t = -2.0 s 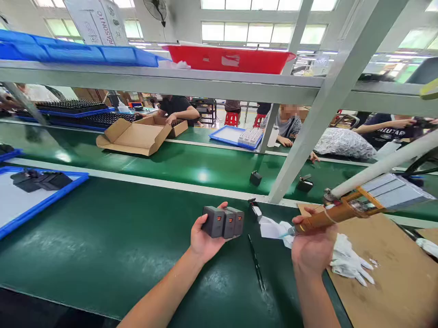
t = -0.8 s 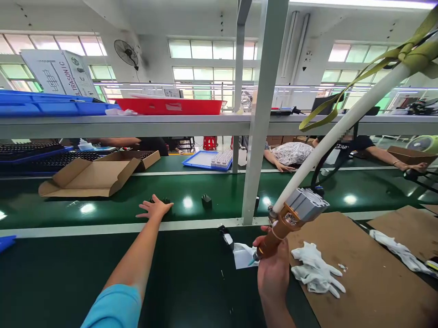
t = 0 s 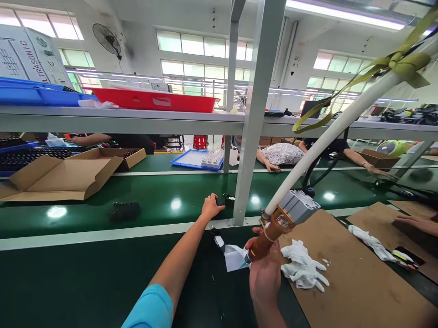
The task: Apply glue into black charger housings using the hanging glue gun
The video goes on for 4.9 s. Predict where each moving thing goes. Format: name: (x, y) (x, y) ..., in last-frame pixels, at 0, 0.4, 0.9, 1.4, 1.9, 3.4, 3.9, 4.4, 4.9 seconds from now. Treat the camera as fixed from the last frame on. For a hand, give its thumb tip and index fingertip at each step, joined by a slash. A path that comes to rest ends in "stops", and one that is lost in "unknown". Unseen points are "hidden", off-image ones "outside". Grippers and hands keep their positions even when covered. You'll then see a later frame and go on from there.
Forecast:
orange hanging glue gun: (279, 221) (277, 222) (276, 220) (281, 219) (281, 221) (281, 225) (262, 236) (262, 238) (259, 237)
black charger housing: (220, 200) (223, 197) (205, 216) (190, 260) (176, 299) (180, 313) (175, 311) (173, 312) (175, 308)
black charger housing: (230, 202) (226, 201) (205, 217) (206, 247) stops
left hand: (223, 202)/(218, 198) (232, 202)/(222, 193) (206, 218)/(205, 208) (203, 261)/(203, 228) (196, 293)/(200, 260) (191, 293)/(201, 286) (196, 310)/(197, 287) (193, 314)/(196, 290) (196, 310)/(197, 285)
right hand: (274, 240)/(262, 233) (274, 241)/(262, 233) (273, 242)/(261, 232) (275, 240)/(264, 235) (274, 242)/(261, 234) (274, 247)/(258, 235) (250, 263)/(227, 239) (245, 266)/(227, 255) (243, 265)/(223, 241)

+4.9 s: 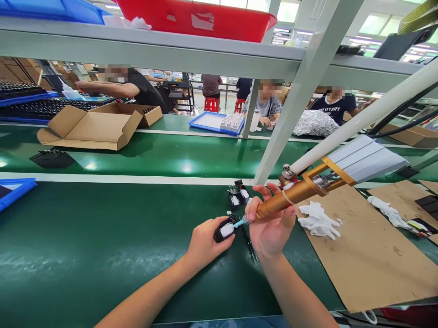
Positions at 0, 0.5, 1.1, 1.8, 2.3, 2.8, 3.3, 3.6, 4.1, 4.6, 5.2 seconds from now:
orange hanging glue gun: (315, 183) (313, 186) (316, 184) (331, 183) (331, 184) (325, 183) (324, 182) (326, 183) (315, 178) (306, 170) (308, 173)
black charger housing: (225, 230) (230, 234) (225, 229) (227, 229) (226, 233) (203, 204) stops
black charger housing: (234, 199) (234, 199) (234, 199) (234, 199) (234, 199) (234, 199) (229, 204) (229, 218) (226, 216) (222, 220) (223, 222)
left hand: (231, 235)/(230, 221) (236, 240)/(237, 222) (229, 237)/(231, 221) (232, 230)/(237, 223) (236, 239)/(239, 224) (208, 204)/(209, 187) (237, 213)/(234, 185) (236, 227)/(238, 202) (225, 217)/(228, 210) (227, 224)/(225, 213) (228, 227)/(226, 216)
right hand: (295, 204)/(269, 187) (290, 209)/(263, 199) (308, 206)/(280, 187) (319, 206)/(297, 192) (319, 205)/(297, 191) (316, 203)/(299, 189) (316, 205)/(297, 192) (315, 204)/(298, 191) (290, 197)/(282, 183) (276, 191)/(268, 179) (280, 194)/(271, 180)

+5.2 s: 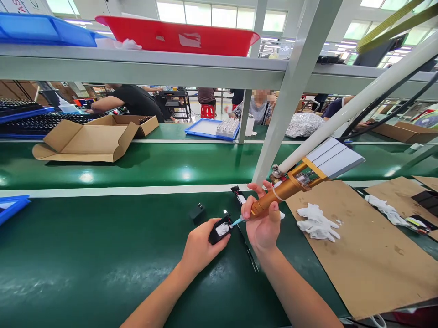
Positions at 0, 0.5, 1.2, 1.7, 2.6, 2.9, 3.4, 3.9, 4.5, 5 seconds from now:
orange hanging glue gun: (299, 178) (292, 177) (299, 180) (313, 184) (314, 185) (315, 184) (314, 186) (312, 186) (316, 182) (316, 182)
black charger housing: (198, 213) (198, 213) (198, 213) (198, 213) (198, 213) (198, 213) (198, 213) (197, 208) (195, 229) (193, 230)
black charger housing: (220, 231) (224, 234) (222, 231) (221, 225) (223, 231) (222, 232) (220, 230) (205, 215) (210, 228) (208, 227)
left hand: (226, 235)/(224, 224) (231, 238)/(228, 225) (228, 237)/(228, 222) (225, 226)/(228, 214) (229, 229)/(233, 228) (229, 229)/(233, 229) (227, 231)/(228, 222) (212, 215)/(209, 206) (189, 211)/(198, 209) (187, 213)/(197, 210)
right hand: (273, 200)/(264, 186) (264, 202)/(253, 189) (286, 206)/(263, 188) (302, 208)/(281, 200) (303, 208)/(285, 196) (303, 207)/(286, 195) (303, 207)/(287, 196) (302, 207)/(288, 197) (300, 203)/(292, 192) (299, 201)/(293, 188)

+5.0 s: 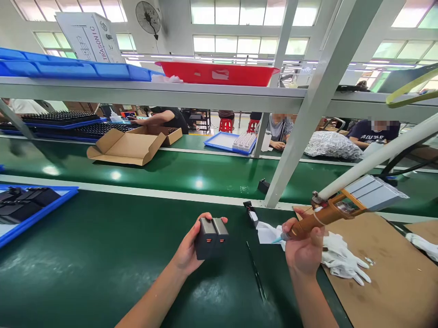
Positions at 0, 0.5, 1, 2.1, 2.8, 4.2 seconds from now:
orange hanging glue gun: (336, 208) (332, 206) (329, 207) (332, 207) (334, 205) (319, 207)
black charger housing: (205, 239) (194, 200) stops
black charger housing: (219, 238) (200, 204) stops
black charger housing: (264, 187) (264, 187) (252, 184) (237, 241) (234, 246) (229, 251)
left hand: (201, 221)/(210, 220) (203, 205)/(202, 201) (249, 188)/(242, 177) (238, 238)/(243, 233) (231, 241)/(239, 238) (235, 257)/(236, 240)
right hand: (316, 227)/(310, 211) (315, 225)/(309, 216) (314, 225)/(306, 214) (312, 225)/(307, 214) (309, 226)/(305, 215) (295, 228)/(278, 212)

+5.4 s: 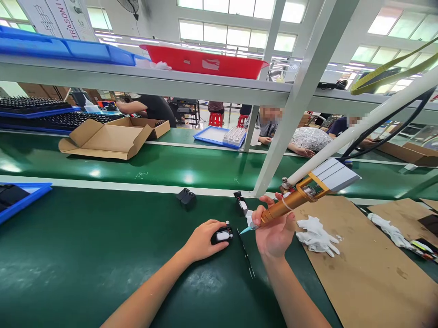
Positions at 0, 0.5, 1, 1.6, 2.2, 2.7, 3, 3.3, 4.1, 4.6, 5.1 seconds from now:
orange hanging glue gun: (306, 190) (308, 195) (311, 194) (313, 196) (315, 197) (316, 196) (317, 196) (316, 195) stops
black charger housing: (222, 235) (224, 233) (226, 235) (222, 235) (222, 235) (225, 235) (226, 236) (223, 234) (197, 200) (193, 200) (200, 196)
left hand: (225, 244)/(229, 226) (225, 235)/(235, 225) (232, 236)/(236, 228) (229, 235)/(234, 230) (229, 233)/(237, 229) (231, 240)/(234, 230) (232, 240)/(234, 233) (224, 215)/(229, 215) (203, 201)/(202, 196) (198, 202)/(188, 182) (184, 187)/(191, 179)
right hand: (294, 211)/(277, 197) (299, 213)/(283, 203) (300, 213)/(286, 204) (302, 213)/(287, 204) (302, 214)/(288, 202) (302, 214)/(290, 202) (302, 214)/(289, 206) (303, 214)/(289, 204) stops

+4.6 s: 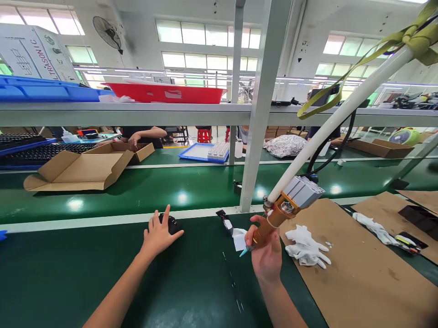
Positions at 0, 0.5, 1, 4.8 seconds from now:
orange hanging glue gun: (284, 208) (284, 207) (286, 208) (275, 217)
black charger housing: (163, 221) (157, 224) (150, 227) (56, 217)
black charger housing: (169, 224) (168, 223) (164, 223) (79, 213)
black charger housing: (174, 227) (179, 222) (177, 220) (90, 212)
black charger housing: (237, 188) (237, 188) (237, 188) (191, 270)
left hand: (181, 228)/(168, 207) (159, 216)/(169, 204) (153, 217)/(166, 206) (208, 281)/(206, 258)
right hand: (275, 230)/(263, 220) (277, 229)/(266, 217) (278, 228)/(268, 214) (268, 238)/(256, 220)

